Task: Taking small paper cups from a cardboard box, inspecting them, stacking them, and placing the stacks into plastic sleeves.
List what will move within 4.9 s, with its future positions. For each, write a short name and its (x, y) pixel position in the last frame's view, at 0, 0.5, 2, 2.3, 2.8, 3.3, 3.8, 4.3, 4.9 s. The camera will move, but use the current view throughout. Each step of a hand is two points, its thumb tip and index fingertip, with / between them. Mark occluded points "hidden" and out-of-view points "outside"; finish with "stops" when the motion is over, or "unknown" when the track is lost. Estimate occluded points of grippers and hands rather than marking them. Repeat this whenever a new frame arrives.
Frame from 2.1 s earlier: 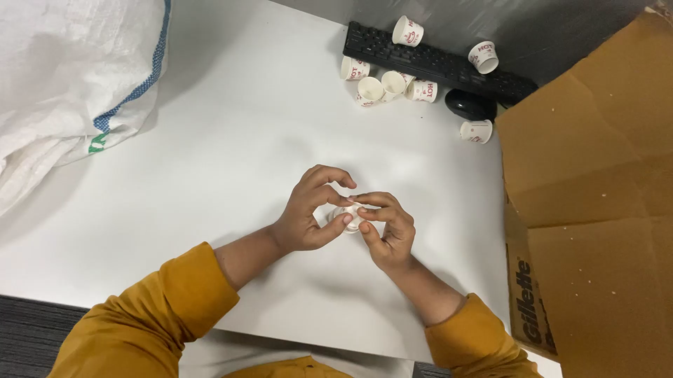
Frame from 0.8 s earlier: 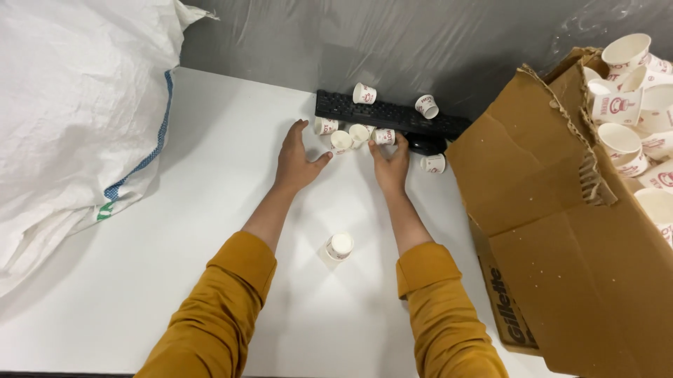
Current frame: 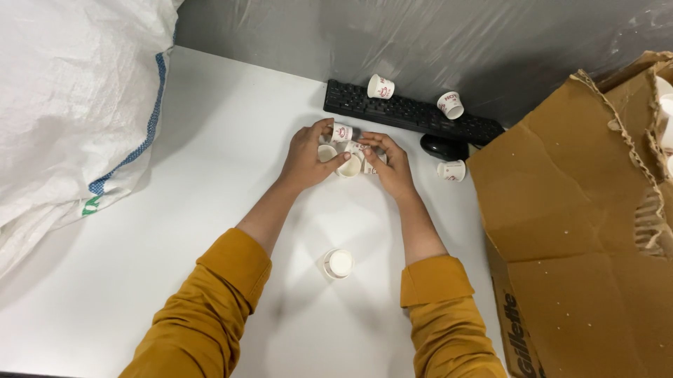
small printed paper cup: (341, 132) (345, 146) (345, 146) (345, 146) (348, 128) (348, 138) (341, 155) (343, 163) (343, 163)
small printed paper cup: (326, 154) (327, 153) (325, 168) stops
small printed paper cup: (349, 165) (350, 179) stops
small printed paper cup: (356, 150) (367, 172) stops
small printed paper cup: (372, 166) (389, 181) stops
small printed paper cup: (450, 105) (450, 105) (450, 99) (442, 102) (385, 98) (392, 87) (375, 204) (366, 211) (375, 228)
small printed paper cup: (381, 87) (381, 87) (381, 87) (381, 87) (378, 86) (377, 80) (353, 185) (357, 218) (357, 218)
left hand: (348, 156)/(332, 121) (344, 144)/(329, 118) (311, 118)/(305, 130) (297, 119)/(293, 130) (343, 141)/(346, 129) (343, 142)/(344, 142) (340, 145)/(333, 152) (331, 138)/(336, 143) (291, 143)/(313, 138)
right hand: (364, 149)/(363, 135) (431, 148)/(439, 142) (439, 103)/(462, 89) (442, 109)/(447, 96) (390, 96)/(375, 81) (377, 91)/(378, 75) (369, 210)/(367, 187) (358, 213)/(365, 202) (358, 230)/(376, 190)

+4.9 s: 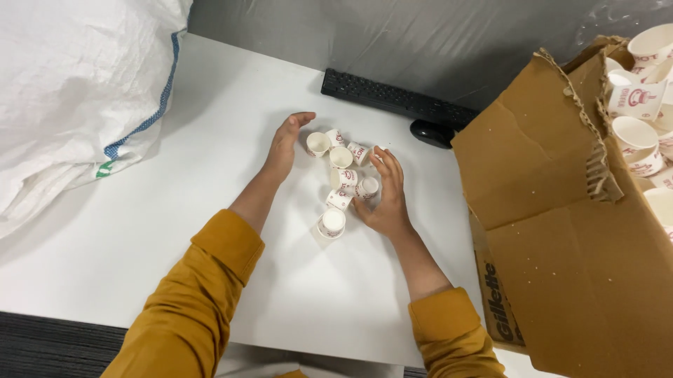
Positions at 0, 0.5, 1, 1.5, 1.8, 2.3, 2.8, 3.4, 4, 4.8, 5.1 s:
small printed paper cup: (339, 198) (339, 198) (339, 198) (356, 203) (366, 197) (363, 187) hidden hidden (353, 214) stops
small printed paper cup: (367, 187) (373, 183) (377, 183) (383, 183) (401, 188) (362, 211) (364, 198) (365, 197) (380, 172) (345, 203) (344, 220)
left hand: (292, 118)/(312, 117) (272, 154)/(285, 161) (319, 181)/(323, 205) (332, 193)/(341, 213) (321, 190)/(355, 208) (309, 184)/(358, 198) (312, 179)/(346, 193) (309, 176)/(347, 187) (366, 206)/(375, 149) (342, 217)/(357, 196) (334, 224)/(348, 211)
right hand: (353, 198)/(368, 157) (364, 195)/(373, 159) (374, 193)/(371, 172) (393, 178)/(389, 175) (414, 181)/(416, 173) (378, 200)/(372, 192) (381, 192)/(382, 189) (367, 197)/(364, 187) (378, 169)/(372, 159) (347, 224)/(340, 185) (344, 240)/(347, 198)

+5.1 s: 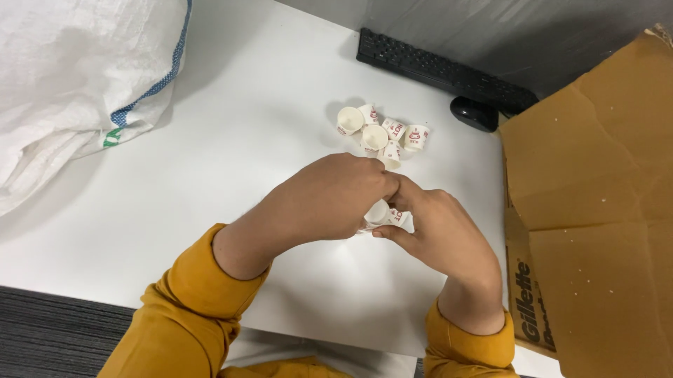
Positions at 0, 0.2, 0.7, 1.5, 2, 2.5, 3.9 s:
stack of paper cups: (357, 217) (357, 217) (357, 217) (357, 217) (357, 217) (357, 217) (351, 189)
small printed paper cup: (401, 219) (401, 219) (401, 219) (401, 188) (401, 174) hidden (455, 178)
small printed paper cup: (376, 213) (368, 217) (363, 227) hidden hidden hidden hidden
left hand: (366, 217)/(383, 204) (364, 212)/(376, 207) (364, 215)/(361, 213) (422, 238)/(425, 210) (262, 264)/(320, 230) (233, 227)/(267, 213) (336, 179)/(341, 172)
right hand: (374, 234)/(381, 187) (375, 231)/(376, 197) (369, 226)/(375, 211) (385, 201)/(393, 191) (394, 190)/(391, 156) (355, 194)/(348, 148) (344, 213)/(361, 179)

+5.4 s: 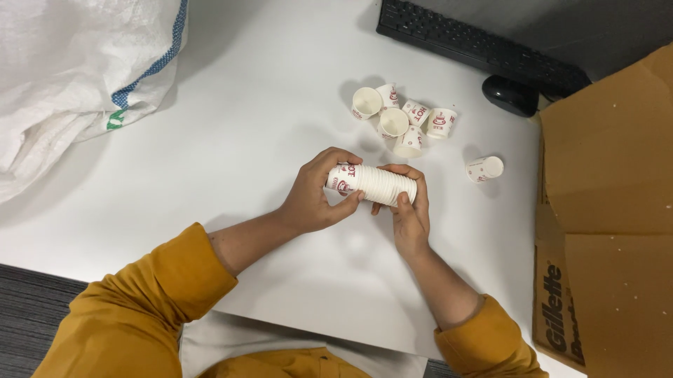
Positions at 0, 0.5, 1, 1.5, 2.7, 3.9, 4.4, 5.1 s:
stack of paper cups: (371, 184) (369, 184) (366, 182) (365, 181) (360, 178) stops
left hand: (361, 195)/(358, 165) (361, 194)/(354, 166) (363, 194)/(351, 163) (365, 195)/(349, 162) (366, 197)/(337, 149) (371, 197)/(334, 146) (372, 199)/(333, 146) (373, 201)/(329, 142)
right hand: (403, 191)/(395, 169) (413, 194)/(394, 164) (415, 196)/(392, 160) (410, 196)/(388, 165) (402, 199)/(384, 167) (399, 190)/(380, 164) (399, 190)/(378, 165) (394, 190)/(374, 164)

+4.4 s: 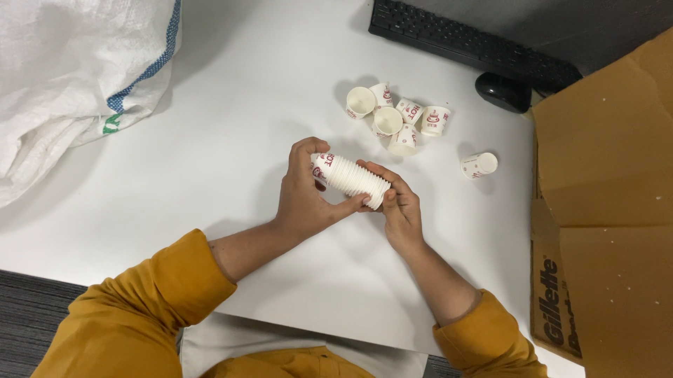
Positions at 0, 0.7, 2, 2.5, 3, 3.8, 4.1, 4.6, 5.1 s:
stack of paper cups: (351, 178) (350, 176) (348, 193) (361, 197) (363, 196) (367, 197) (361, 214) stops
small printed paper cup: (403, 141) (403, 141) (403, 141) (403, 141) (403, 141) (398, 139) (407, 147) (375, 148) (382, 163)
left hand: (365, 199)/(324, 148) (367, 201)/(320, 144) (366, 218)/(358, 155) (362, 228)/(366, 183) (361, 212)/(363, 173) (343, 196)/(357, 154) (340, 204)/(366, 167) (316, 178)/(361, 148) (336, 197)/(379, 182)
right hand: (391, 189)/(371, 165) (387, 190)/(367, 164) (362, 199)/(347, 184) (351, 217)/(351, 179) (358, 213)/(355, 178) (384, 177)/(395, 151) (399, 175)/(415, 153) (373, 193)/(371, 160) (406, 177)/(379, 164)

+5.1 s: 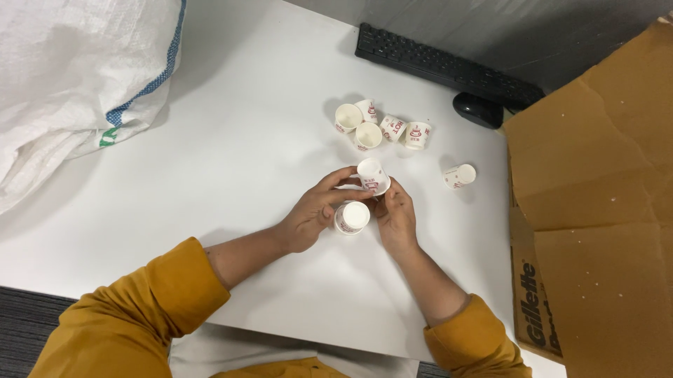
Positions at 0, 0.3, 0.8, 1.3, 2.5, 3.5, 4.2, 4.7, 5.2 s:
small printed paper cup: (460, 176) (460, 176) (460, 176) (460, 176) (460, 176) (460, 176) (459, 180) (429, 187) (416, 206)
small printed paper cup: (372, 176) (385, 178) (396, 186) (403, 193) (372, 221) (358, 224) hidden hidden hidden
left hand: (329, 208)/(370, 194) (323, 203)/(367, 182) (339, 207)/(356, 180) (338, 209)/(348, 195) (372, 232)/(383, 202) (355, 232)/(365, 214) (356, 227)/(358, 204) (401, 204)/(402, 136) (401, 240)/(393, 196)
right hand: (395, 190)/(369, 179) (382, 190)/(389, 179) (375, 198)/(408, 194) (377, 200)/(408, 206) (379, 238)/(375, 206) (365, 245)/(363, 230) (452, 193)/(459, 157) (433, 206)/(444, 180) (426, 227)/(444, 186)

